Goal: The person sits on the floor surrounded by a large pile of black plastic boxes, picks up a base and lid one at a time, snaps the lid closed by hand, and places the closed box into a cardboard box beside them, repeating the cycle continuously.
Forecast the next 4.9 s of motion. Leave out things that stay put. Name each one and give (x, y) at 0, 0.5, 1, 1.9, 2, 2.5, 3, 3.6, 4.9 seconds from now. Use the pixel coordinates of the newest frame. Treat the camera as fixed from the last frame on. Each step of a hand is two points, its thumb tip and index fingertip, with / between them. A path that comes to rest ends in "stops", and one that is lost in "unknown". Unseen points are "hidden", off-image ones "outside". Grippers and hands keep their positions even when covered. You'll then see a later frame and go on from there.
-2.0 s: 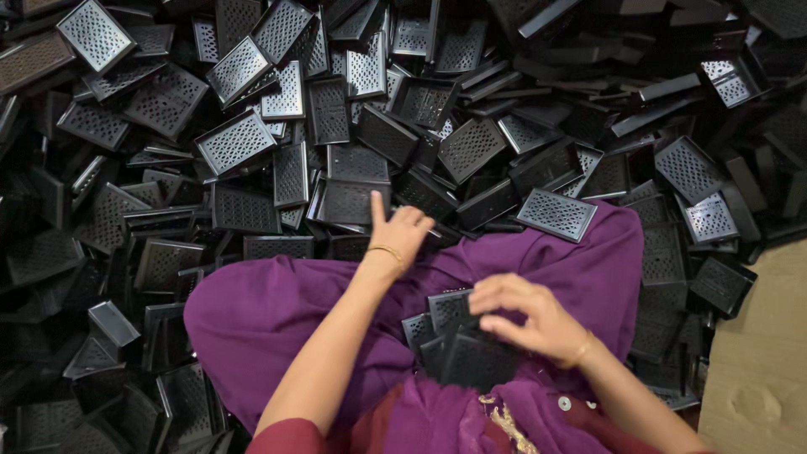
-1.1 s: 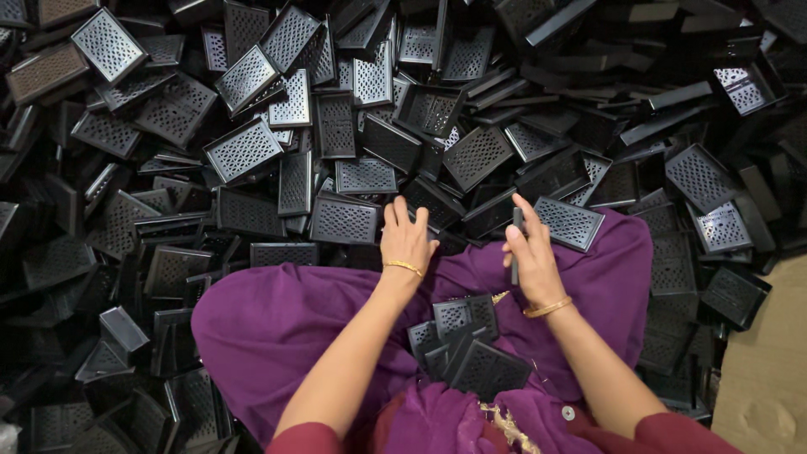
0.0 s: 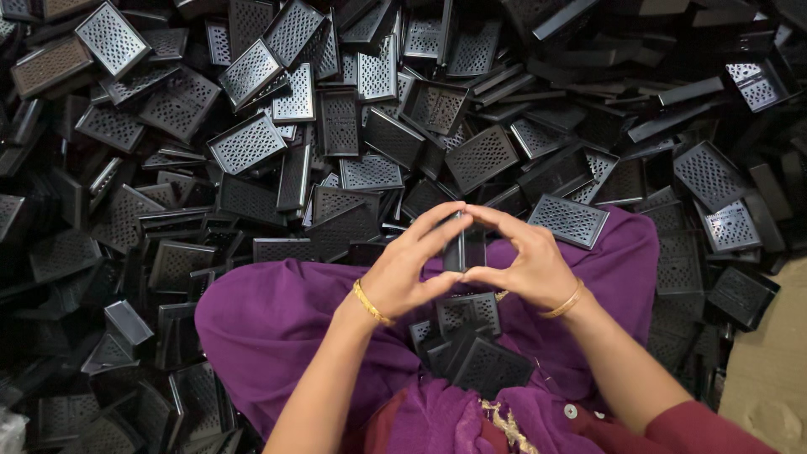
black perforated plastic box: (464, 246) (441, 246) (466, 381) (466, 381) (466, 381) (466, 381) (466, 381) (466, 381) hidden
black perforated plastic box: hidden hidden (299, 169) (494, 242) (491, 238) (463, 221) (438, 240) (437, 238) (479, 388)
black plastic box lid: hidden hidden hidden (330, 110) (331, 129) (403, 230) (423, 240) hidden hidden
left hand: (452, 279)/(464, 216) (404, 237)/(411, 218) (308, 183)/(286, 169) (345, 137)/(346, 140) (304, 154)/(336, 156) (420, 268)/(403, 185) (434, 278)/(432, 200) (390, 217)/(403, 200) (456, 187)/(450, 171)
right hand: (465, 277)/(471, 206) (467, 263)/(453, 231) (477, 338)/(460, 315) (500, 208)/(482, 195) (501, 202)/(477, 194) (455, 259)/(455, 183) (444, 277)/(442, 205) (440, 262)/(439, 221) (456, 230)/(460, 171)

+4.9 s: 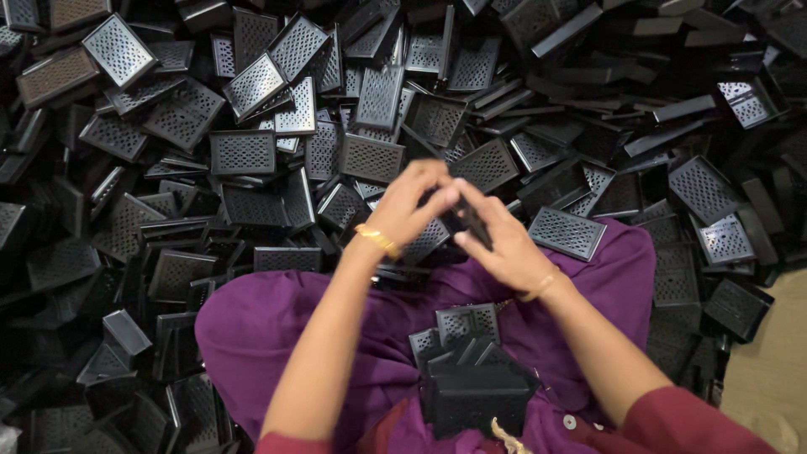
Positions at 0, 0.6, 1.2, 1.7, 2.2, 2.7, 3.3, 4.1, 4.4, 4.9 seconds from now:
black perforated plastic box: (467, 217) (501, 213) (407, 238) (405, 233) (383, 233) (429, 239) hidden hidden hidden hidden
black plastic box lid: hidden (422, 238) (386, 229) hidden hidden hidden hidden hidden hidden hidden
stack of black plastic boxes: hidden hidden hidden hidden hidden hidden (467, 401) (562, 325) (510, 320) (514, 317)
left hand: (456, 198)/(450, 183) (399, 216)/(397, 188) (377, 216)/(381, 184) (392, 233)/(400, 190) (341, 211)/(364, 198) (375, 219)/(406, 206) (463, 329)/(464, 323) (456, 311)/(469, 263) (461, 306)/(468, 268) (478, 297)/(481, 268)
right hand: (456, 241)/(460, 183) (512, 186)/(480, 178) (404, 237)/(403, 194) (404, 250)/(413, 198) (400, 265)/(399, 222) (429, 264)/(433, 224) outside/(458, 364) (602, 339)/(571, 318) (545, 332)/(521, 315) (537, 325)/(520, 301)

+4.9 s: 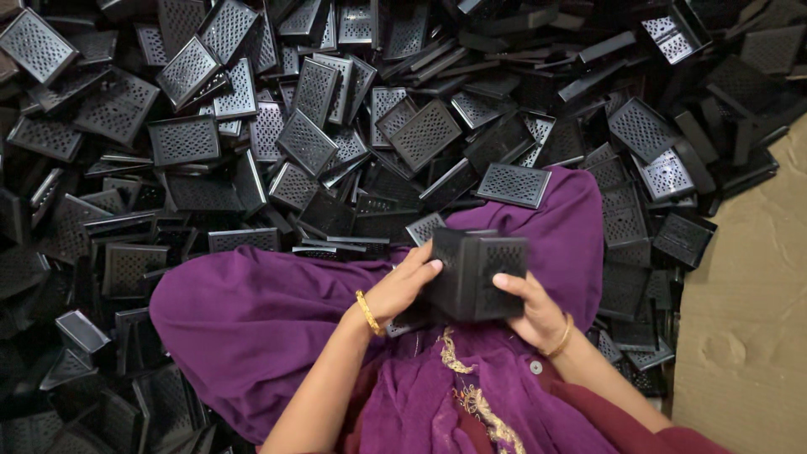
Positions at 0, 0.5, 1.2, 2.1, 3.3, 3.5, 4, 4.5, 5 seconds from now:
stack of black plastic boxes: (477, 274) (465, 274) (530, 265) (548, 272) outside outside outside outside outside
left hand: (439, 258)/(443, 232) (440, 261)/(417, 214) (491, 265)/(464, 223) (537, 253)/(550, 201) outside outside (790, 385)/(786, 390) (773, 388)/(799, 401) outside
right hand: (498, 278)/(482, 259) (488, 274)/(476, 257) (557, 265)/(534, 252) (510, 318)/(603, 266) outside outside outside outside outside

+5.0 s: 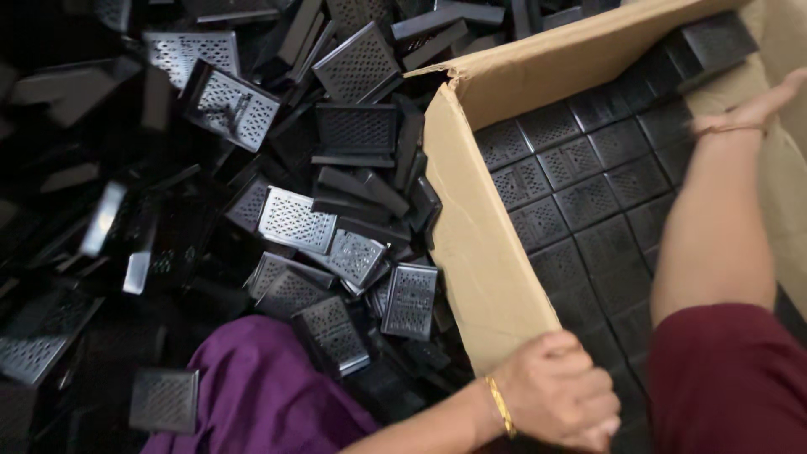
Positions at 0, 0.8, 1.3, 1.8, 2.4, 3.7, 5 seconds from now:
left hand: (616, 416)/(586, 409) (112, 429)/(118, 408) outside outside outside outside outside
right hand: outside/(741, 43) (392, 249)/(395, 188) outside/(165, 427) outside outside outside outside

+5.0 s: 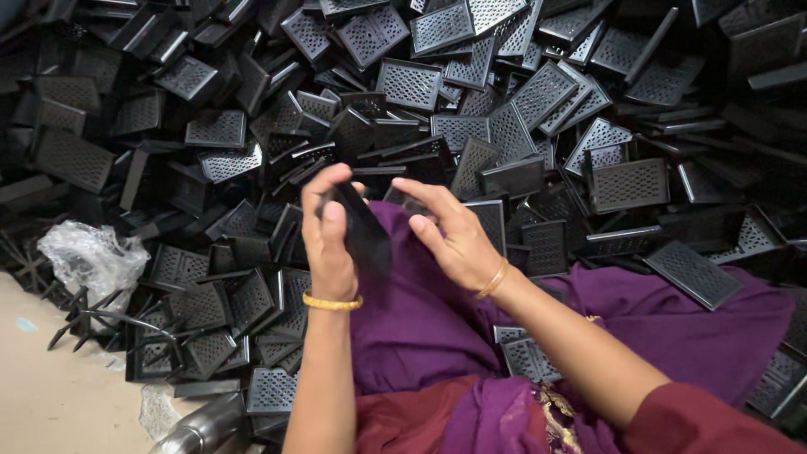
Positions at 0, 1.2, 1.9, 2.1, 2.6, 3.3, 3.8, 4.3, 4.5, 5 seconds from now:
black perforated plastic box: (406, 208) (408, 252) (423, 257) (428, 255) (477, 305) (533, 332) stops
black perforated plastic box: hidden hidden hidden hidden hidden hidden (470, 139) (478, 239) (481, 240) (522, 255)
black plastic box lid: (359, 231) (395, 252) hidden hidden hidden hidden hidden hidden hidden hidden
left hand: (339, 208)/(346, 171) (412, 297)/(416, 240) (425, 295)/(436, 256) (401, 259)/(410, 231) (389, 232)/(414, 225) (440, 213)/(441, 212) (451, 157)/(438, 129) (430, 206)/(448, 183) (430, 209)/(440, 184) (453, 280)/(455, 207)
right hand: (408, 228)/(396, 184) (418, 295)/(408, 216) (426, 294)/(423, 215) (425, 291)/(432, 207) (507, 316)/(484, 283) (529, 185)/(549, 137) (611, 120)/(643, 87) (458, 245)/(446, 201) (456, 276)/(457, 207) (462, 291)/(477, 206)

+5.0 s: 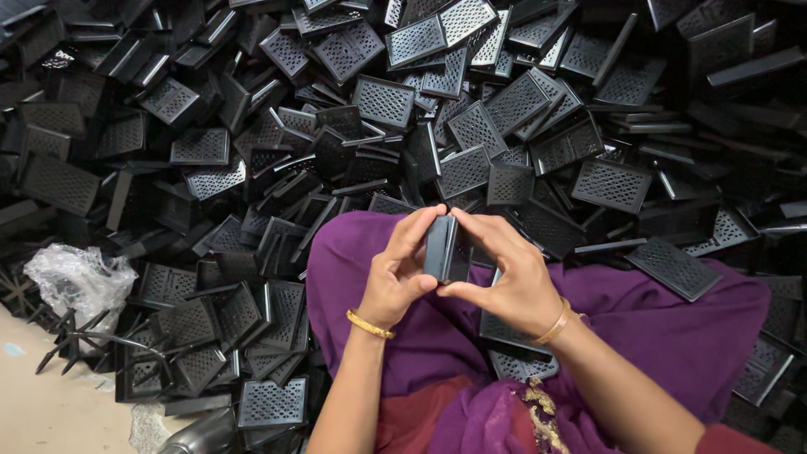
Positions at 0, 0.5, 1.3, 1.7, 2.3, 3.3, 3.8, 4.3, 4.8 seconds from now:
black perforated plastic box: (446, 250) (451, 250) (561, 389) (592, 358) (592, 358) (592, 358) (592, 358) (592, 358) hidden
black perforated plastic box: hidden hidden hidden hidden (435, 207) (477, 240) (496, 246) (482, 242) (521, 334)
left hand: (433, 283)/(434, 212) (431, 255)/(432, 211) (431, 209)/(431, 194) (431, 196)/(430, 193) (404, 191)/(400, 168) (470, 280)/(451, 195) (487, 288)/(470, 193) (434, 227)/(442, 204) (385, 175)/(371, 152)
right hand: (444, 294)/(454, 210) (448, 288)/(461, 208) (536, 378)/(520, 357) (517, 251)/(515, 241) (521, 348)/(497, 290) (486, 276)/(492, 225) (492, 285)/(495, 214) (500, 269)/(497, 227) (548, 336)/(529, 306)

